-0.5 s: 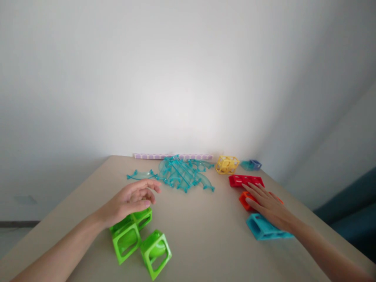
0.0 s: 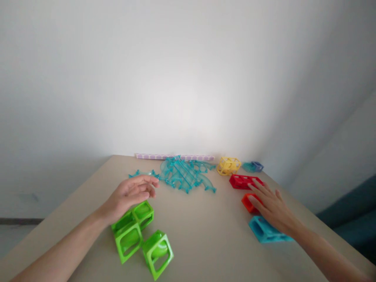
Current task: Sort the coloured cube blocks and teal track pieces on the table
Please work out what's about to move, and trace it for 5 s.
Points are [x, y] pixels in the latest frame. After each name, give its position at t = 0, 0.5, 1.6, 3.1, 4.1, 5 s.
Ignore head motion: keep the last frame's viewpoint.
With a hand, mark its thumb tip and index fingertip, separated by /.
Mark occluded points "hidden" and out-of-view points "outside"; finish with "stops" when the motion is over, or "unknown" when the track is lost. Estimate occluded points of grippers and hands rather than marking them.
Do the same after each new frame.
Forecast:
green cube block: [157, 254] [157, 225] [173, 199] [174, 201] [170, 204] [167, 200]
green cube block: [129, 241] [129, 241] [153, 213] [155, 220] [142, 229] [147, 228]
green cube block: [143, 213] [143, 213] [143, 195] [146, 202] [155, 197] [152, 199]
green cube block: [123, 222] [123, 222] [130, 218] [132, 239] [142, 214] [149, 212]
left hand: [149, 193]/[157, 183] [139, 183]/[144, 178] [145, 179]/[152, 179] [149, 202]/[146, 206] [153, 182]/[154, 193] [160, 198]/[164, 199]
right hand: [251, 199]/[246, 187] [153, 238]/[149, 207] [176, 207]/[173, 183] [178, 200]/[172, 198] [174, 200]/[168, 196] [151, 236]/[156, 209]

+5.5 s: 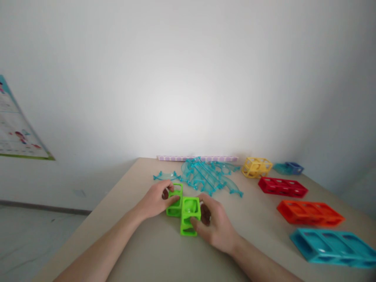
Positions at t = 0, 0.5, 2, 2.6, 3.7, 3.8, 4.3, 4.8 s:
green cube block: [177, 192] [177, 189] [181, 187] [173, 184] [177, 190] [177, 188] [178, 191] [176, 194]
green cube block: [189, 225] [193, 210] [189, 212] [186, 208] [188, 213] [188, 211] [192, 209] [186, 218]
green cube block: [173, 205] [171, 201] [174, 205] [169, 200] [174, 205] [174, 203] [177, 208] [170, 213]
green cube block: [191, 208] [194, 202] [193, 202] [194, 195] [193, 195] [192, 193] [194, 192] [193, 197]
left hand: [178, 195]/[172, 194] [167, 198]/[170, 191] [177, 191]/[178, 186] [177, 207]/[178, 179] [182, 210]/[184, 185] [183, 207]/[183, 182] [181, 200]/[177, 186] [183, 210]/[182, 185]
right hand: [193, 219]/[196, 213] [192, 214]/[195, 203] [195, 208]/[196, 212] [199, 196]/[195, 200] [199, 215]/[194, 208] [198, 210]/[194, 204] [193, 204]/[201, 187] [194, 208]/[194, 192]

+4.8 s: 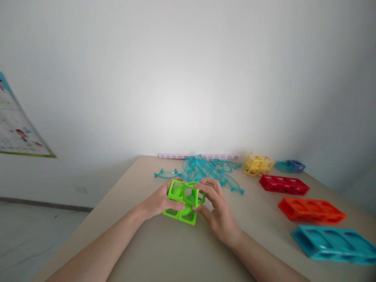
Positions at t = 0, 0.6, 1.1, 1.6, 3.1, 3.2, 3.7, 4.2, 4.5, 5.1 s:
long light-blue block: [334, 244] [334, 244] [334, 244] [334, 244] [334, 244] [334, 244] [331, 243] [324, 239] [324, 240] [316, 234]
green cube block: [177, 191] [178, 194] [176, 186] [176, 195] [281, 164] stops
green cube block: [188, 215] [187, 221] [190, 203] [190, 209] [293, 172] [298, 175] stops
green cube block: [172, 209] [171, 214] [176, 203] [176, 209] [279, 170] stops
green cube block: [194, 194] [195, 197] [192, 187] [192, 194] [294, 165] [300, 167] stops
left hand: [185, 207]/[184, 182] [184, 214]/[190, 188] [185, 204]/[185, 179] [187, 210]/[183, 175] [188, 207]/[193, 187] [188, 208]/[193, 188] [187, 208]/[192, 189] stops
right hand: [196, 205]/[196, 189] [200, 205]/[192, 198] [202, 200]/[201, 178] [194, 207]/[194, 184] [294, 170]/[289, 163] [283, 177]/[279, 173] [288, 190]/[287, 180] [304, 216]/[295, 204] [302, 223]/[291, 208] [294, 216]/[293, 217]

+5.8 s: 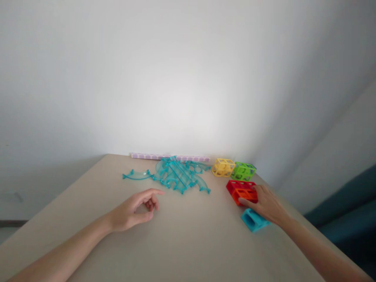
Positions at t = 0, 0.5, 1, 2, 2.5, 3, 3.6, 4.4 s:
long red block: [242, 188] [240, 186] [232, 185] [238, 194] [240, 193] [241, 191] [241, 191] [245, 188]
long orange block: [250, 197] [249, 196] [245, 199] [260, 209] [264, 209] stops
long light-blue block: [258, 219] [257, 218] [255, 217] [270, 232] [268, 232] stops
green cube block: [247, 175] [247, 175] [247, 175] [247, 175] [247, 179] [241, 175] [241, 177] [239, 177]
green cube block: [250, 168] [250, 168] [250, 168] [250, 168] [250, 173] [244, 167] [243, 170] [239, 170]
left hand: [154, 213]/[163, 194] [154, 213]/[164, 195] [155, 214]/[164, 195] [194, 192]/[203, 191] [238, 171]/[238, 165] [236, 169]/[232, 162] [231, 170]/[229, 164] [227, 170]/[227, 163]
right hand: [242, 197]/[249, 189] [240, 197]/[242, 189] [237, 197]/[235, 192] [245, 206]/[249, 213] [243, 204]/[247, 212] [239, 202]/[239, 207] [243, 189]/[241, 190] [240, 172]/[235, 163]

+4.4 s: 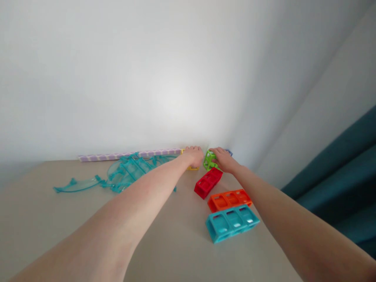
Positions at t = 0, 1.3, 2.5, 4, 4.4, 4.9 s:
long orange block: [230, 201] [229, 199] [222, 194] stops
long light-blue block: [233, 223] [233, 228] [244, 221] stops
green cube block: [215, 157] [223, 155] stops
curved teal track piece: [80, 186] [80, 186] [83, 182] [65, 179] stops
straight teal track pieces: hidden hidden hidden [119, 169] [120, 172] [122, 160]
left hand: [200, 160]/[202, 151] [220, 199]/[233, 195] [92, 178]/[89, 170] [104, 181]/[107, 176] [108, 186]/[114, 179] [105, 182]/[110, 177]
right hand: [215, 160]/[210, 151] [230, 206]/[234, 185] [150, 180]/[159, 167] [131, 173]/[131, 177] [126, 182]/[129, 178] [131, 168]/[135, 174]

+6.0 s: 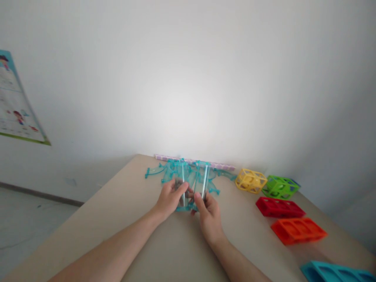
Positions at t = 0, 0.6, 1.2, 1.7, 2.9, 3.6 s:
straight teal track pieces: [201, 183] [198, 188] [193, 187] [198, 190] [238, 201] [246, 202]
straight teal track piece: [182, 186] [181, 186] [187, 186] [194, 193] [240, 203] [247, 205]
left hand: [188, 183]/[188, 188] [187, 182]/[188, 188] [190, 183]/[192, 185] [189, 186]/[188, 181] [199, 209]/[201, 208] [195, 200]/[197, 202]
right hand: [196, 194]/[191, 196] [198, 194]/[193, 203] [191, 200]/[190, 181] [206, 203]/[201, 183] [228, 205]/[216, 186] [195, 172]/[200, 171]

